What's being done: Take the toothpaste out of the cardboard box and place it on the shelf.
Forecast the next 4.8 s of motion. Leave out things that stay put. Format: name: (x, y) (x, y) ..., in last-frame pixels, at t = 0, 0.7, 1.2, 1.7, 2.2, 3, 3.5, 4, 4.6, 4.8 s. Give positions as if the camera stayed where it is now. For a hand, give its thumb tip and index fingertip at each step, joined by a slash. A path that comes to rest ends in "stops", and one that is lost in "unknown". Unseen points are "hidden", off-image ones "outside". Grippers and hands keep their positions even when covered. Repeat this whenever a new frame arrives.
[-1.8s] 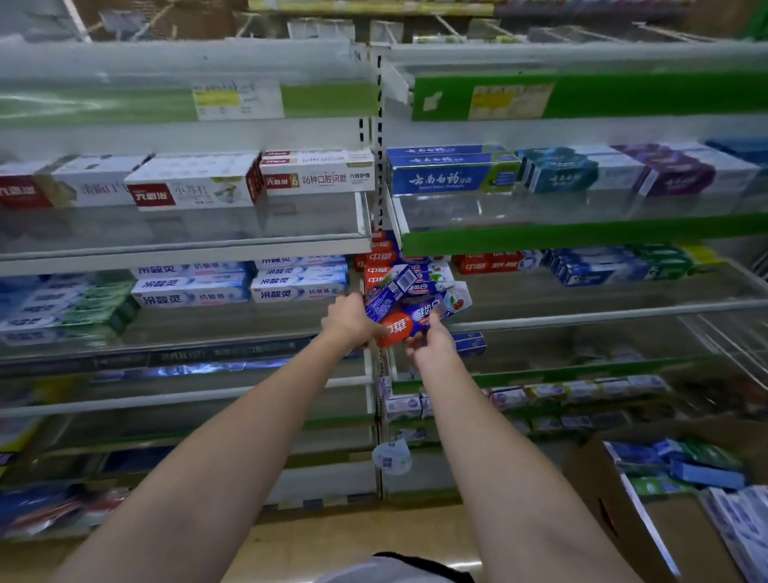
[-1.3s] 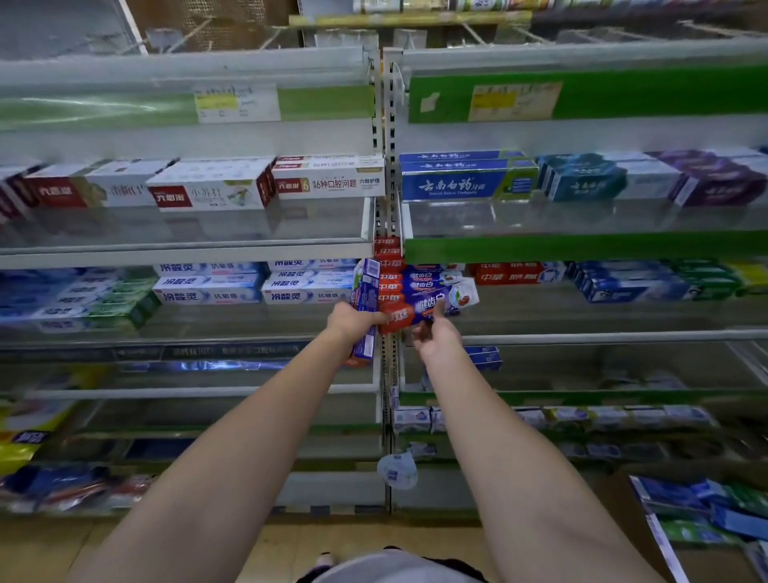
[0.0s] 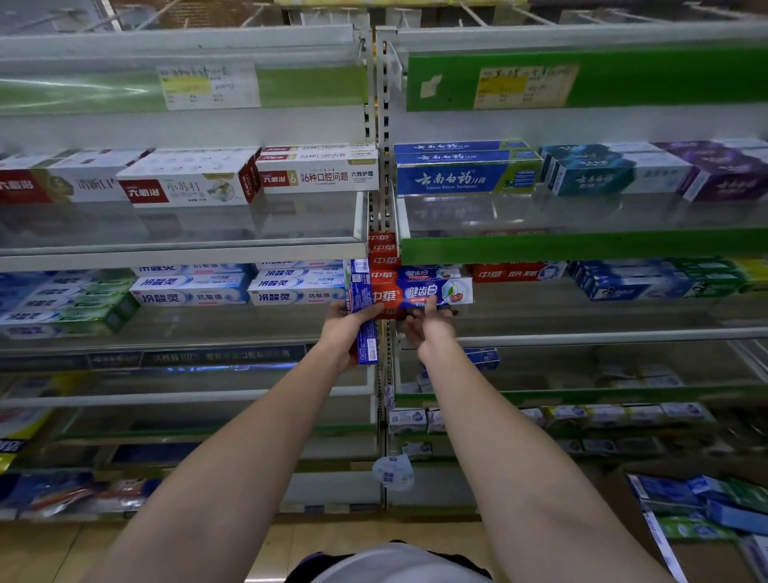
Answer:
red and blue toothpaste box with mint picture: (362, 310) (362, 311) (359, 320) (391, 334) (423, 330) (424, 304) (422, 296) (421, 284) (421, 280) (418, 278)
left hand: (383, 310)/(361, 306) (384, 311)/(361, 301) (379, 307)/(366, 312) (410, 327)/(388, 323) (414, 331)/(395, 317) (382, 317)/(370, 300) (382, 305)/(373, 291) (384, 294)/(373, 286) (400, 294)/(404, 295) (401, 297)/(401, 286)
right hand: (429, 295)/(424, 308) (424, 303)/(413, 316) (409, 311)/(406, 318) (432, 288)/(410, 308) (476, 307)/(464, 320) (460, 312)/(456, 311) (456, 299)/(453, 306) (448, 294)/(441, 304) (435, 303)/(435, 297) (429, 301)/(435, 290)

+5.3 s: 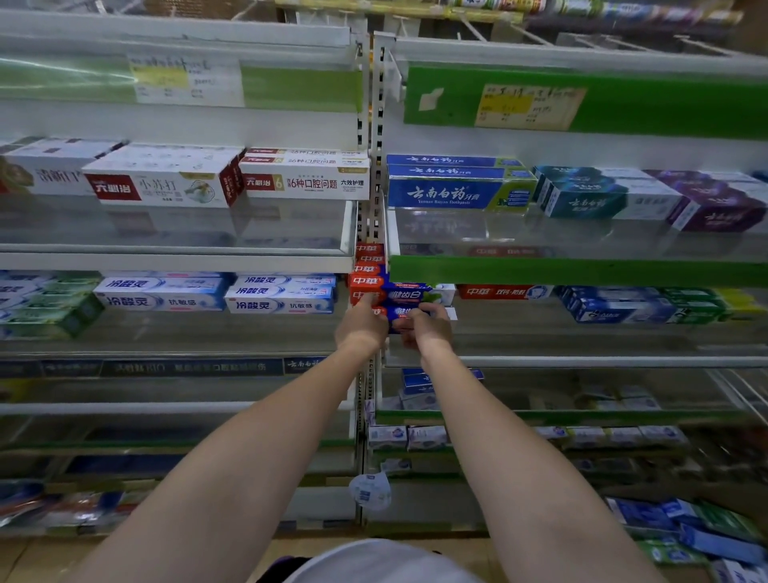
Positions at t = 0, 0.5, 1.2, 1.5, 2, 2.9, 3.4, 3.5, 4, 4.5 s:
left hand: (381, 314)/(381, 299) (371, 296)/(357, 286) (356, 294)/(352, 279) (350, 297)/(349, 296) (414, 355)/(412, 368) (657, 530)/(668, 533) (693, 551)/(695, 556) (693, 559)/(702, 565) outside outside
right hand: (411, 315)/(417, 306) (380, 315)/(393, 300) (373, 319)/(398, 306) (375, 327)/(394, 310) (441, 384)/(433, 388) outside outside outside outside outside

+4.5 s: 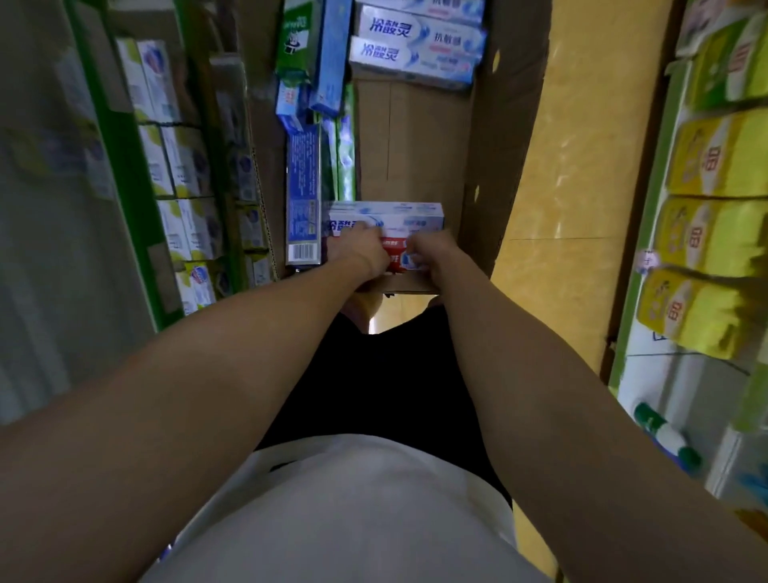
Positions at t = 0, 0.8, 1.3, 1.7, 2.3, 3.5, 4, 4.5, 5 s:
red toothpaste box: (391, 254) (381, 256) (377, 260) (381, 268) (420, 318) outside outside outside outside
left hand: (384, 253)/(379, 238) (380, 257)/(370, 233) (375, 262)/(366, 238) (387, 269)/(368, 252) (411, 290)/(406, 282) outside outside outside outside
right hand: (406, 250)/(424, 237) (392, 224)/(396, 231) (388, 232)/(396, 233) (379, 243)/(400, 236) (401, 287)/(392, 270) outside outside outside outside

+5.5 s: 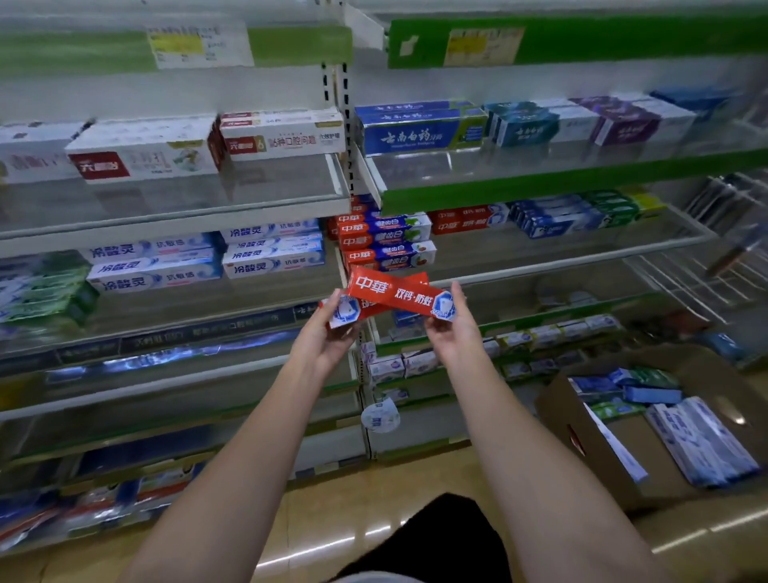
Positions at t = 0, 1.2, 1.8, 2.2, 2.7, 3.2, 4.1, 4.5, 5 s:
red toothpaste box: (401, 295) (670, 169) (666, 171) (655, 181) (681, 161) stops
red toothpaste box: (370, 305) (504, 231) (497, 231) (494, 224) (509, 222) (517, 239) (494, 243) (488, 247) (488, 247)
left hand: (345, 295)/(346, 301) (488, 225)/(480, 230) (485, 241)/(474, 232) (480, 219)/(466, 222) (490, 230)/(484, 238) (528, 245)/(517, 254) (474, 257)/(456, 240) (465, 256)/(449, 251) (463, 261)/(448, 253)
right hand: (447, 282)/(436, 300) (534, 229)/(524, 242) (524, 235)/(529, 245) (516, 236)/(520, 252) (535, 228)/(529, 243) (516, 229)/(515, 225) (522, 249)/(524, 240) stops

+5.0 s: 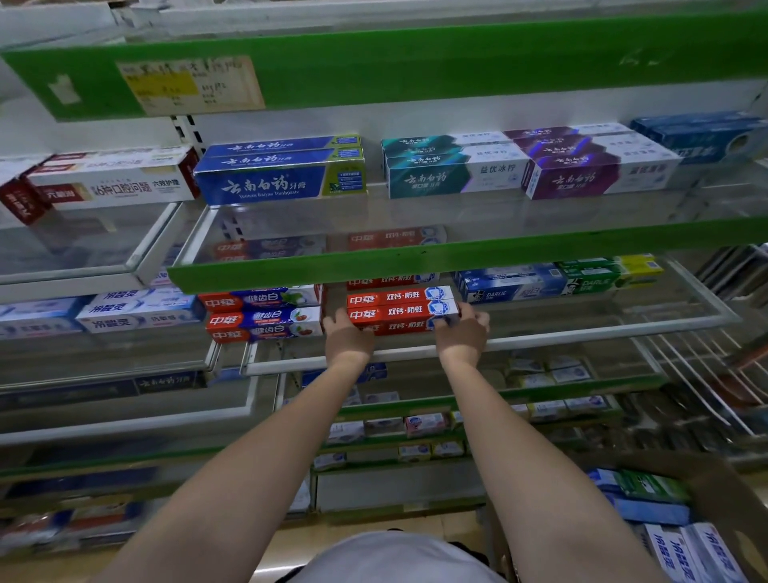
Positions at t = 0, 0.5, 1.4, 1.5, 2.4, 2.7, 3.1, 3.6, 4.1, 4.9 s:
red toothpaste box: (400, 296) (399, 290) hidden hidden hidden hidden hidden hidden hidden (418, 290)
red toothpaste box: (403, 311) (401, 305) (400, 291) (400, 291) (398, 291) stops
left hand: (363, 330)/(351, 316) (357, 328)/(342, 317) (371, 324)/(366, 313) (372, 323)/(365, 312) (367, 320)/(361, 321) (368, 318)/(363, 317) (370, 320)/(366, 316) (414, 362)/(410, 369) (467, 463)/(436, 463) (583, 544)/(570, 533)
right hand: (443, 321)/(455, 308) (441, 315)/(461, 310) (419, 312)/(431, 304) (420, 313)/(430, 304) (427, 312)/(451, 299) (426, 313)/(450, 298) (431, 323)/(437, 320) (441, 402)/(440, 402) (483, 518)/(476, 516) outside

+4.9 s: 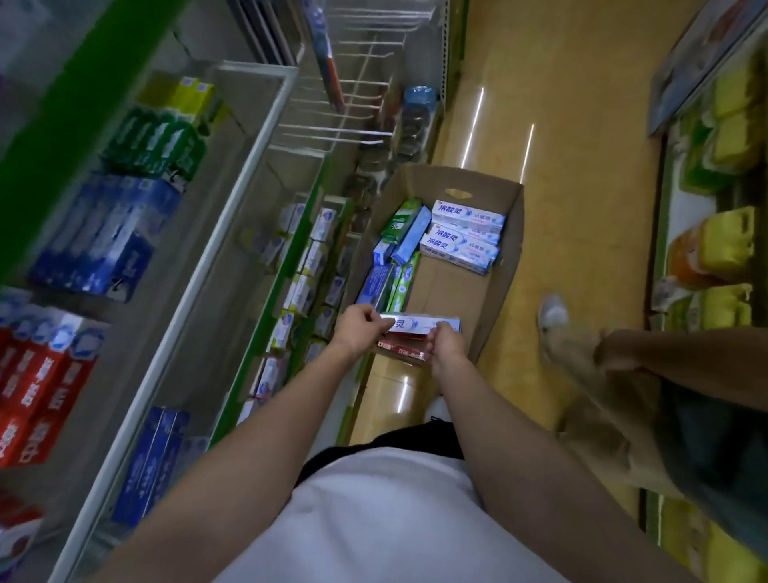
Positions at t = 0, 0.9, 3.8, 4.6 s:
white and light blue toothpaste box: (419, 325) (420, 318) (424, 285) (424, 285)
red toothpaste box: (403, 347) (403, 347) (401, 346) (411, 329)
left hand: (390, 321)/(377, 329) (434, 320)/(436, 329) (408, 354)/(425, 332) (419, 351)/(427, 323)
right hand: (436, 331)/(431, 332) (462, 331)/(457, 343) (433, 358)/(430, 368) (445, 329)/(441, 336)

